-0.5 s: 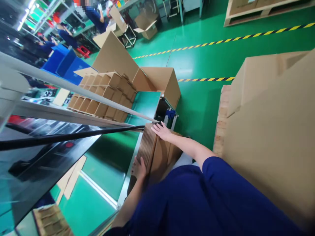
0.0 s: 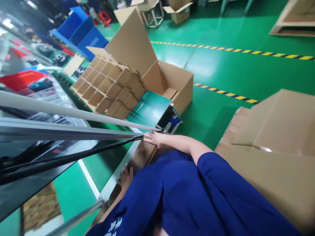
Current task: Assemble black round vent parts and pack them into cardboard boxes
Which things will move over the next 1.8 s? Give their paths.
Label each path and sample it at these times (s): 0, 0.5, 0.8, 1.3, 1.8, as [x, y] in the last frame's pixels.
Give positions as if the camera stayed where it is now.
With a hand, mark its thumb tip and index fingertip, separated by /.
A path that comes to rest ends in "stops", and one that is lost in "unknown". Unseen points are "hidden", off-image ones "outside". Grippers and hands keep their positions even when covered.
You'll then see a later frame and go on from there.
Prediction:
stack of flattened cardboard: [138, 164] [125, 187] [129, 194] [136, 212] [139, 223]
right hand: [158, 149]/[143, 140] [151, 144]/[146, 141] [151, 144]/[148, 141] [174, 153]/[154, 157] [179, 155]/[160, 164]

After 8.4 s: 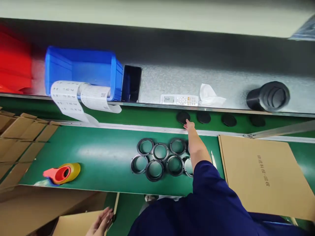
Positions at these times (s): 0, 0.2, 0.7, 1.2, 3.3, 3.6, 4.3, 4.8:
black round louvered vent: [183, 117] [175, 117] [128, 159] [131, 167] [126, 138] [128, 140] stops
black round louvered vent: [204, 117] [204, 117] [204, 117] [204, 117] [197, 119] [165, 127] [125, 169] [123, 181]
black plastic ring collar: [146, 146] [146, 146] [146, 146] [146, 146] [130, 139] hidden hidden hidden
left hand: [111, 208]/[110, 206] [120, 186]/[119, 183] [116, 160]/[127, 154] [110, 166]/[131, 159] [135, 139]/[132, 133] [140, 143]/[138, 137] [106, 175]/[119, 167] [101, 188]/[116, 176]
right hand: [187, 119]/[187, 121] [175, 120]/[175, 122] [133, 161]/[135, 162] [133, 163]/[131, 163] [201, 117]/[200, 118] [166, 130]/[168, 134] [123, 167]/[121, 167] [115, 208]/[109, 189]

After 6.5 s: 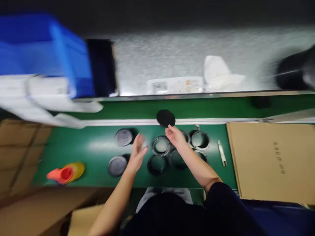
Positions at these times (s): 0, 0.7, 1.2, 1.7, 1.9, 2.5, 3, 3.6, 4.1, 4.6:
black round louvered vent: [166, 119] [115, 192] [131, 198] [142, 197] [154, 170] [143, 171] [140, 171] [137, 170] stops
black round louvered vent: [260, 102] [260, 102] [260, 102] [260, 102] [260, 102] [260, 102] [260, 102] [190, 106] [126, 158] [133, 175]
black plastic ring collar: [157, 165] [157, 165] [157, 165] [157, 165] [157, 171] [147, 174] [153, 170] [161, 165] hidden hidden
left hand: [144, 149]/[139, 137] [94, 185]/[117, 169] [114, 183]/[137, 175] [137, 183]/[152, 182] [133, 178]/[145, 175] [154, 176]/[151, 161] unknown
right hand: [168, 125]/[170, 128] [117, 192]/[120, 181] [146, 192]/[137, 185] [136, 218]/[139, 184] [148, 183]/[152, 160] [166, 144]/[167, 135] unknown

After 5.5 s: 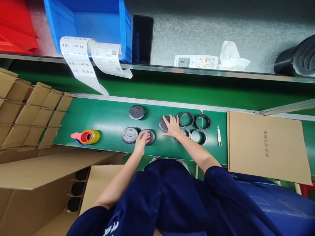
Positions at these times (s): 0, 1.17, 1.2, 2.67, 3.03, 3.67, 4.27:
black round louvered vent: [137, 112] [137, 112] [137, 112] [137, 112] [137, 112] [135, 116] [68, 200]
black round louvered vent: [130, 135] [130, 135] [130, 135] [130, 135] [130, 135] [125, 139] [72, 204]
black round louvered vent: [147, 137] [148, 142] [145, 146] [103, 209] [96, 211] stops
black round louvered vent: [166, 124] [165, 120] [164, 120] [105, 193] [98, 196] [98, 196] hidden
left hand: [147, 130]/[148, 132] [155, 149]/[150, 133] [154, 152]/[147, 136] [111, 201]/[107, 199] [94, 196]/[92, 197] [139, 142]/[135, 127] [80, 201]/[70, 197]
right hand: [162, 135]/[163, 117] [162, 127]/[161, 114] [161, 127]/[160, 113] [109, 193]/[105, 194] [82, 213]/[88, 210] [139, 124]/[130, 110] [80, 203]/[58, 194]

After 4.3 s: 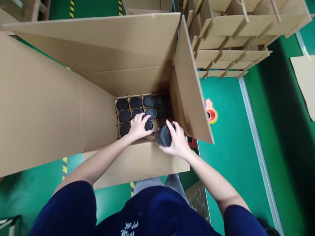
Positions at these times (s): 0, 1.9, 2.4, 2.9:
right hand: [163, 146]/[168, 121] [241, 193]/[237, 188] unknown

